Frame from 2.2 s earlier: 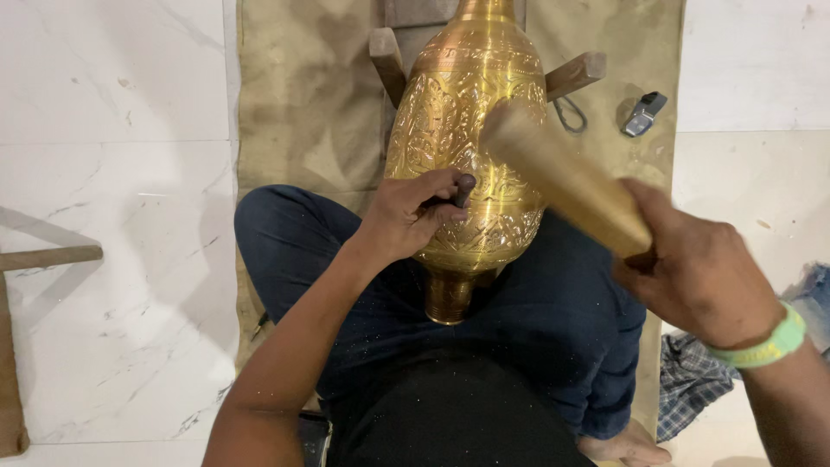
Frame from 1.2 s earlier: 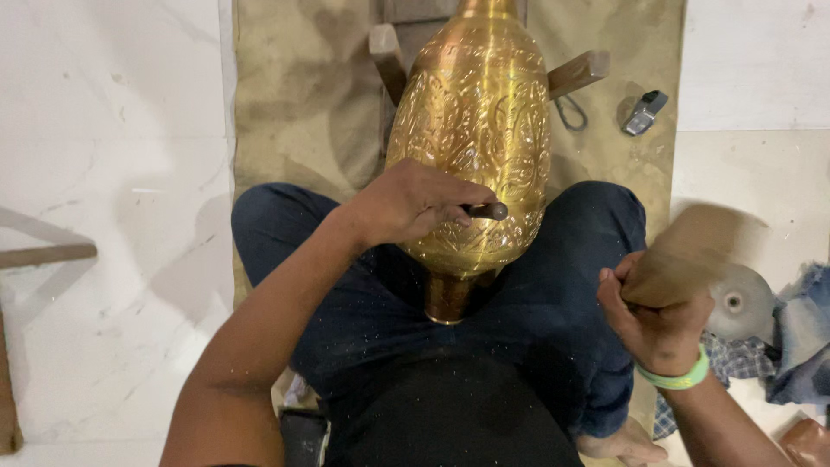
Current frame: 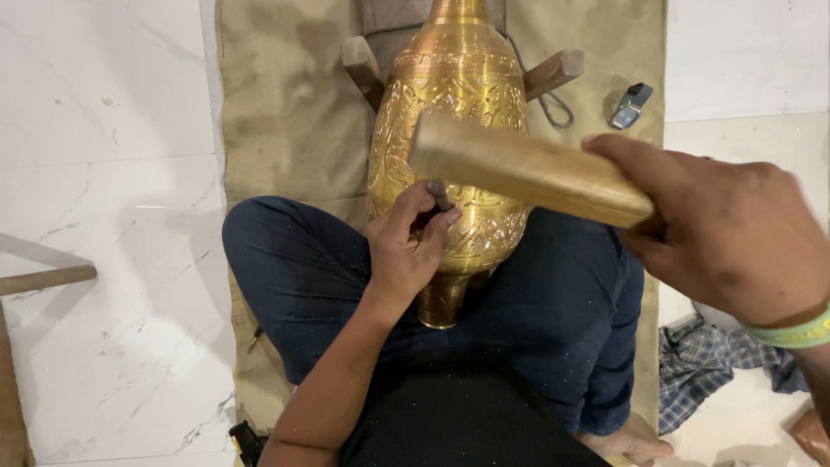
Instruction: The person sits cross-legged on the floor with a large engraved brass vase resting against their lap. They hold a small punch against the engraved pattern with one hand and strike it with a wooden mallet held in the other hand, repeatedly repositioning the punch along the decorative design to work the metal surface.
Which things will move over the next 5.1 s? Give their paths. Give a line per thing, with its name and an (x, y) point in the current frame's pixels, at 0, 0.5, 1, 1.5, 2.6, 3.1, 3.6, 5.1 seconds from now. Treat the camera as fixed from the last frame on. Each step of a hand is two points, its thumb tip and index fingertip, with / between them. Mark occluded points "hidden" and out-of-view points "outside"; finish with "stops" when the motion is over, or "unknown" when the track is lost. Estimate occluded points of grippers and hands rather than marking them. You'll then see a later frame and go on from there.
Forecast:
wooden mallet: (551, 175) (572, 193) (674, 236) (577, 235) (624, 217) (612, 251) (508, 243) (421, 262)
small dark metal punch: (440, 196) (458, 197) (471, 210) (355, 135) hidden hidden hidden hidden
small dark metal punch: hidden hidden hidden hidden (353, 219) (397, 238) hidden hidden
left hand: (456, 213)/(439, 181) (462, 221)/(455, 187) (452, 220)/(475, 191) (365, 113)/(371, 102) (365, 215)/(358, 203) (423, 244)/(401, 236) (423, 252)/(399, 241) (418, 258)/(408, 251)
right hand: (613, 225)/(591, 137) (619, 252)/(611, 174) (600, 263)/(617, 229) (534, 267)/(560, 211) (561, 248)/(596, 212) (546, 284)/(579, 265) (535, 259)/(504, 209) (508, 269)/(450, 191)

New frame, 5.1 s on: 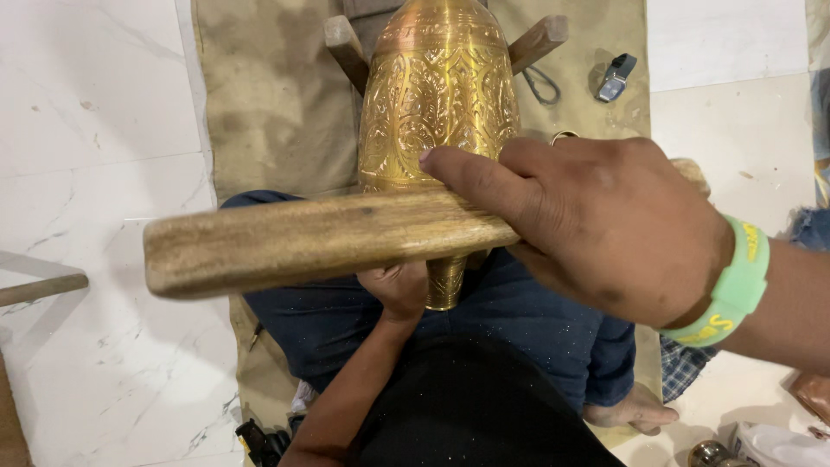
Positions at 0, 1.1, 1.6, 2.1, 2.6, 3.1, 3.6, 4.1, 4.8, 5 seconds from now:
wooden mallet: (421, 227) (479, 218) (543, 213) (571, 192) (551, 210) (554, 219) (580, 206) (545, 226) (586, 214) (587, 206)
left hand: (416, 239)/(406, 232) (421, 232)/(408, 225) (424, 236)/(412, 223) (432, 233)/(414, 218) (427, 235)/(413, 223) (430, 245)/(417, 225) (431, 231)/(416, 223) (428, 241)/(420, 228) (434, 234)/(418, 218) (440, 234)/(425, 217)
right hand: (509, 229)/(446, 151) (545, 226)/(493, 154) (598, 218)/(529, 171) (591, 205)/(533, 157) (591, 204)/(527, 158) (577, 199)/(522, 161) (619, 210)/(546, 155) (572, 238)/(541, 148) (626, 213)/(554, 159) (621, 219)/(599, 166)

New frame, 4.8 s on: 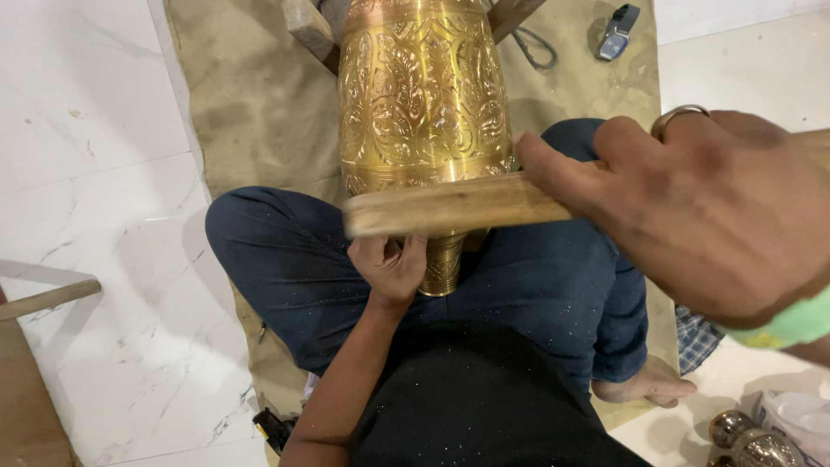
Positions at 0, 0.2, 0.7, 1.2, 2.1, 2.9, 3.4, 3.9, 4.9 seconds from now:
wooden mallet: (571, 192) (572, 183) (662, 157) (639, 188) (663, 161) (532, 206) (516, 190) (520, 175) (608, 117)
small dark metal punch: hidden (408, 218) (381, 192) (456, 199) (458, 202) (436, 199) (428, 198) (433, 192) (447, 191)
left hand: (422, 220)/(404, 206) (426, 220)/(408, 205) (407, 201)/(380, 171) (443, 217)/(463, 183) (439, 212)/(468, 184) (437, 215)/(458, 178) (437, 212)/(455, 179) (442, 216)/(450, 184) (437, 214)/(449, 172)
right hand: (614, 189)/(533, 135) (610, 194)/(584, 139) (556, 217)/(599, 172) (550, 253)/(591, 228) (560, 240)/(594, 195) (555, 241)/(563, 193) (548, 239)/(560, 181) (560, 232)/(570, 177) (557, 218)/(573, 155)

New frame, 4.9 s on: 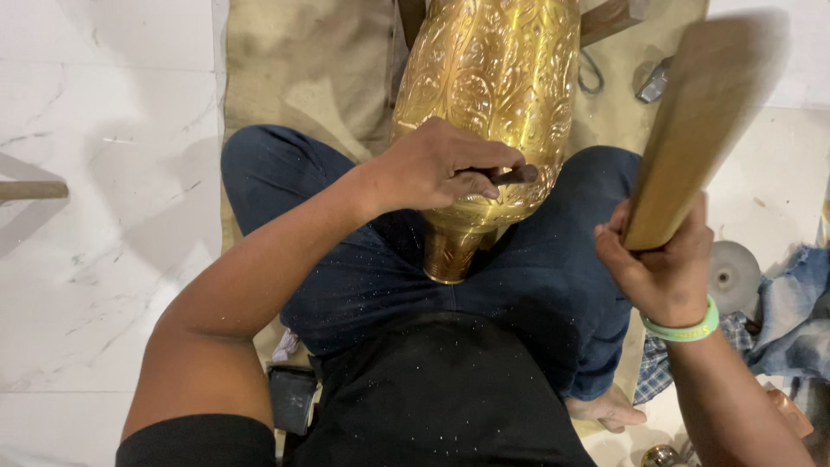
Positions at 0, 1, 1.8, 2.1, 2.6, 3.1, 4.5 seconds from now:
wooden mallet: (690, 143) (564, 172) (652, 123) (559, 170) (575, 160) (610, 165) (549, 155)
small dark metal punch: (514, 175) (487, 171) (504, 167) (481, 169) (497, 167) (463, 128) (482, 165)
left hand: (498, 195)/(521, 158) (492, 189)/(509, 156) (494, 188)/(506, 157) (491, 193)/(507, 157) (489, 190)/(498, 161) (480, 159)/(475, 142) (491, 187)/(499, 155)
right hand: (606, 229)/(644, 171) (608, 223)/(631, 164) (606, 217)/(635, 160) (607, 221)/(624, 159) (602, 227)/(622, 158) (600, 243)/(633, 190) (618, 215)/(633, 148)

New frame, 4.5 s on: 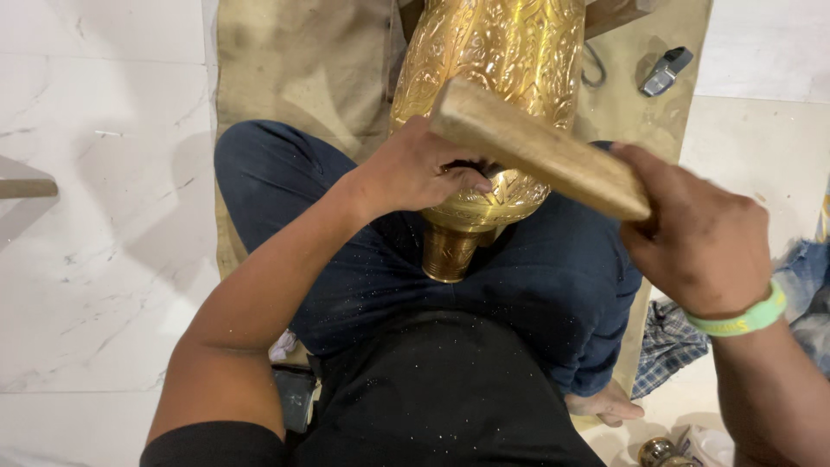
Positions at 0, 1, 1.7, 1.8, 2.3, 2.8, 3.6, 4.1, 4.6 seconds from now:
wooden mallet: (551, 156) (549, 151) (590, 140) (548, 150) (595, 123) (550, 146) (545, 133) (544, 112) (539, 135)
small dark metal punch: (482, 166) (480, 165) (497, 159) (473, 162) (493, 159) (479, 163) (476, 158) (476, 149) (470, 156)
left hand: (491, 188)/(500, 156) (492, 188)/(503, 151) (491, 185)/(496, 152) (486, 184)/(497, 149) (490, 185)/(498, 150) (486, 181)/(489, 156) (483, 181)/(480, 151) (481, 177)/(478, 145) (480, 170)/(473, 150)
right hand: (621, 217)/(638, 149) (623, 208)/(636, 137) (617, 206)/(639, 129) (624, 214)/(630, 135) (620, 207)/(636, 132) (624, 207)/(632, 127) (620, 197)/(613, 117) (629, 191)/(606, 120) (626, 182)/(614, 102)

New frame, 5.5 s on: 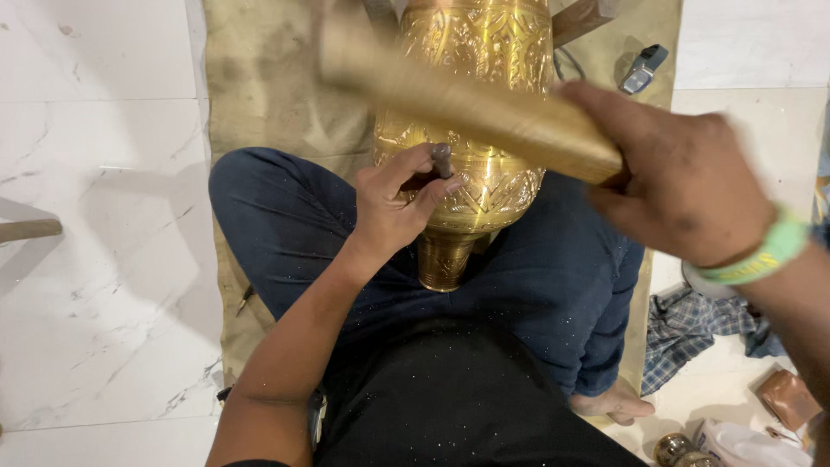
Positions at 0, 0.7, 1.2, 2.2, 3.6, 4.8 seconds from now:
wooden mallet: (499, 117) (477, 103) (488, 136) (452, 106) (576, 88) (529, 172)
small dark metal punch: (442, 161) (434, 164) (430, 168) (423, 167) (422, 189) hidden
left hand: (458, 182)/(446, 157) (452, 181)/(438, 159) (446, 180)/(429, 154) (442, 182)/(425, 161) (448, 196)/(420, 179) (455, 198)/(444, 188)
right hand: (585, 185)/(556, 82) (592, 176)/(557, 100) (581, 172)/(534, 94) (576, 172)/(533, 94) (578, 181)/(619, 71) (648, 205)/(600, 140)

